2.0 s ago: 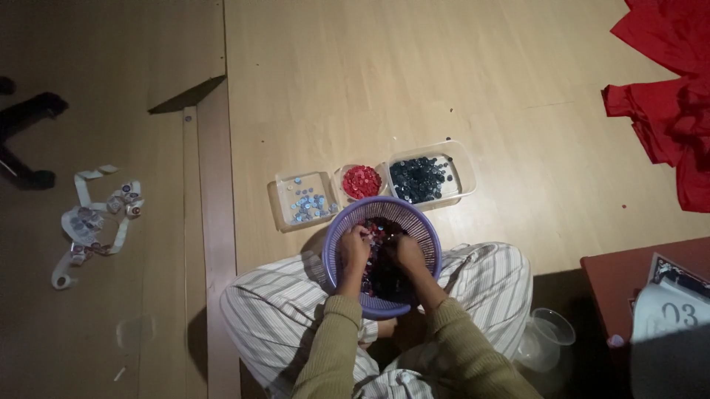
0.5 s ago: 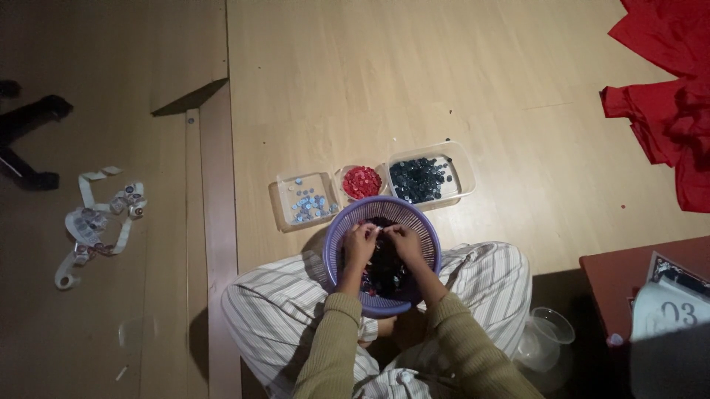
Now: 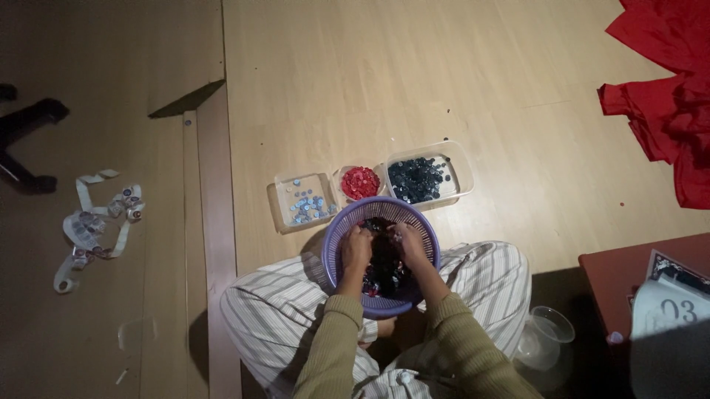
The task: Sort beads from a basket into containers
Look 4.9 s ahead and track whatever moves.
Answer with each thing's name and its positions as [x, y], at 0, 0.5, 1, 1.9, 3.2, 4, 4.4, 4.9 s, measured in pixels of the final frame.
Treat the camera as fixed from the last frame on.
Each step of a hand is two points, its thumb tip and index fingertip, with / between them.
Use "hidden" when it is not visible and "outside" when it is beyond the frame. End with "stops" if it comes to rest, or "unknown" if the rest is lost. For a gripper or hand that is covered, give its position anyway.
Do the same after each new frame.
right hand: [393, 227]/[393, 228] [389, 227]/[386, 222] [380, 227]/[382, 224] [377, 241]/[381, 241] [378, 241]/[384, 239] [385, 233]/[383, 231] [381, 228]/[383, 228] [389, 222]/[389, 223]

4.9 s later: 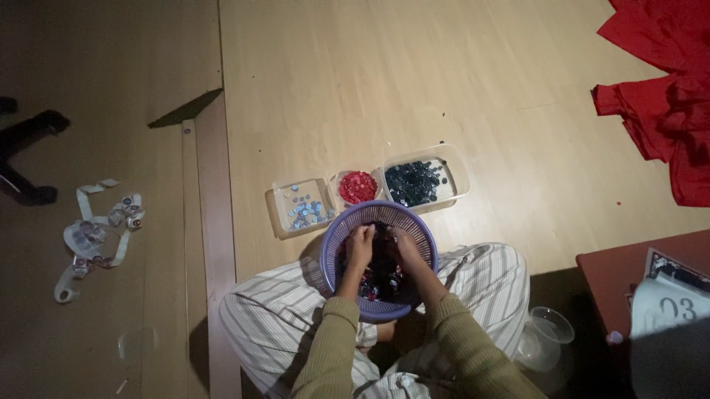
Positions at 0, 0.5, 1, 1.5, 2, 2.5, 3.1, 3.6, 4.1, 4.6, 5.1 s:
left hand: [374, 225]/[371, 230] [368, 227]/[364, 239] [372, 235]/[363, 235] [371, 238]/[366, 240] [379, 231]/[375, 233] [369, 227]/[371, 238] [292, 194]/[309, 201] [292, 201]/[296, 200] [283, 214]/[286, 215] [301, 207]/[300, 204] [378, 250]/[361, 242]
right hand: [388, 225]/[389, 227] [387, 228]/[387, 230] [388, 227]/[387, 227] [387, 227]/[386, 226] [389, 229]/[386, 229] [387, 226]/[385, 236] [377, 237]/[372, 242] [329, 198]/[335, 216] [321, 179]/[318, 195] [355, 220]/[359, 221] [373, 271]/[385, 244]

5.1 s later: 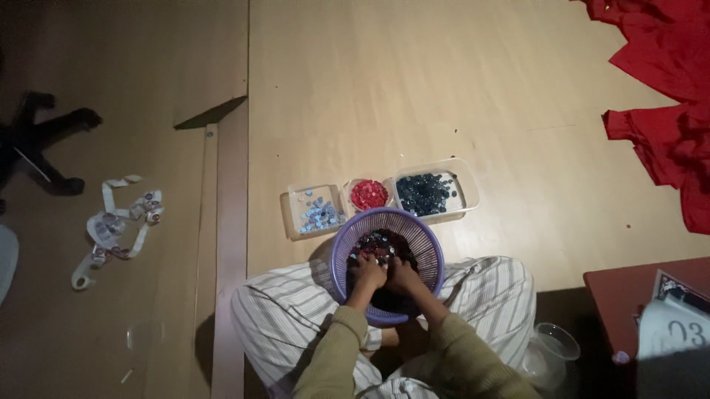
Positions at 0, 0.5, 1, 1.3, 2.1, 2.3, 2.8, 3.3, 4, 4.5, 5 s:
left hand: [387, 264]/[371, 255] [375, 248]/[375, 245] [379, 254]/[376, 257] [379, 264]/[383, 257] [323, 229]/[321, 232] [325, 227]/[321, 231] [409, 193]/[402, 193] [376, 247]/[377, 245] [375, 273]/[372, 266] [379, 262]/[375, 264] [371, 266]/[374, 256]
right hand: [380, 285]/[394, 259] [390, 251]/[390, 246] [396, 244]/[394, 250] [390, 258]/[386, 249] [379, 271]/[388, 272] [379, 270]/[386, 270] [373, 269]/[378, 269] [386, 265]/[390, 250] [384, 268]/[390, 271] [398, 268]/[398, 267] [384, 253]/[382, 256]

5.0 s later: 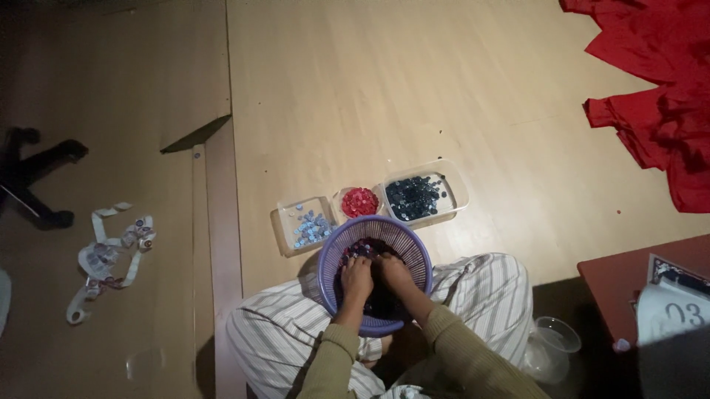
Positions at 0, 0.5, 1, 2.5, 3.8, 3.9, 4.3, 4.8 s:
left hand: [368, 272]/[370, 263] [365, 258]/[363, 256] [364, 255]/[366, 256] [372, 260]/[367, 256] [357, 256]/[360, 258] [356, 258]/[358, 260] [364, 270]/[361, 268] [365, 268]/[365, 269]
right hand: [379, 259]/[378, 262] [377, 255]/[378, 253] [377, 250]/[374, 247] [380, 254]/[382, 254] [384, 253]/[384, 248] [388, 252]/[387, 246] [385, 261]/[391, 264] [383, 267]/[386, 267]

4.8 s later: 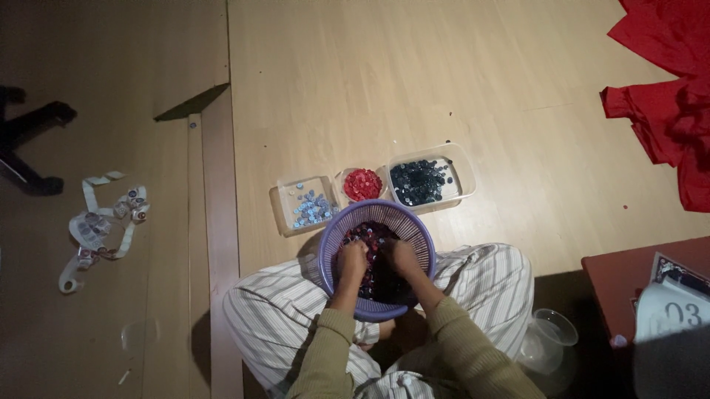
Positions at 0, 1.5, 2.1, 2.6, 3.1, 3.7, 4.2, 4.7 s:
left hand: [366, 248]/[365, 250] [374, 241]/[371, 243] [371, 239]/[371, 237] [364, 251]/[357, 248] [371, 243]/[368, 241] [374, 230]/[375, 229] [375, 231]/[376, 230] [371, 229]/[368, 230]
right hand: [384, 248]/[386, 249] [388, 248]/[388, 246] [388, 231]/[383, 236] [379, 245]/[380, 242] [382, 253]/[385, 252] [385, 227]/[381, 230] [375, 228]/[376, 235] [379, 226]/[378, 228]

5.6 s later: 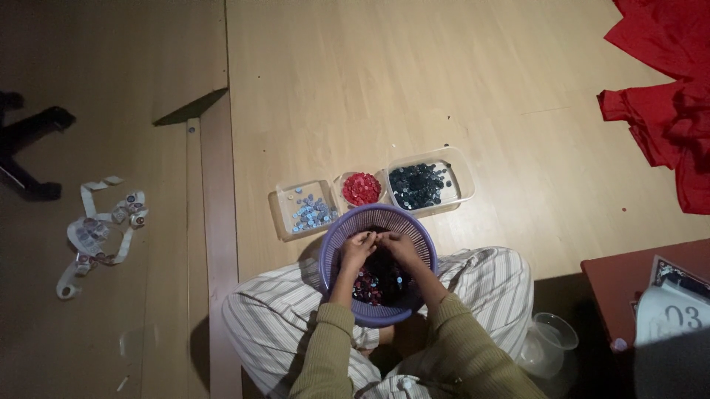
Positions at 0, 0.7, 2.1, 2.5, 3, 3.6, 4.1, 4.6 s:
left hand: [377, 231]/[375, 231] [375, 231]/[374, 231] [373, 234]/[377, 230] [379, 234]/[379, 233] [391, 254]/[392, 244] [398, 257]/[394, 247] [395, 252]/[400, 243] [394, 245]/[396, 241]
right hand: [377, 236]/[376, 235] [376, 242]/[372, 236] [380, 240]/[380, 234] [383, 231]/[384, 234] [389, 238]/[383, 243] [391, 245]/[385, 250] [394, 239]/[387, 247] [388, 235]/[386, 244]

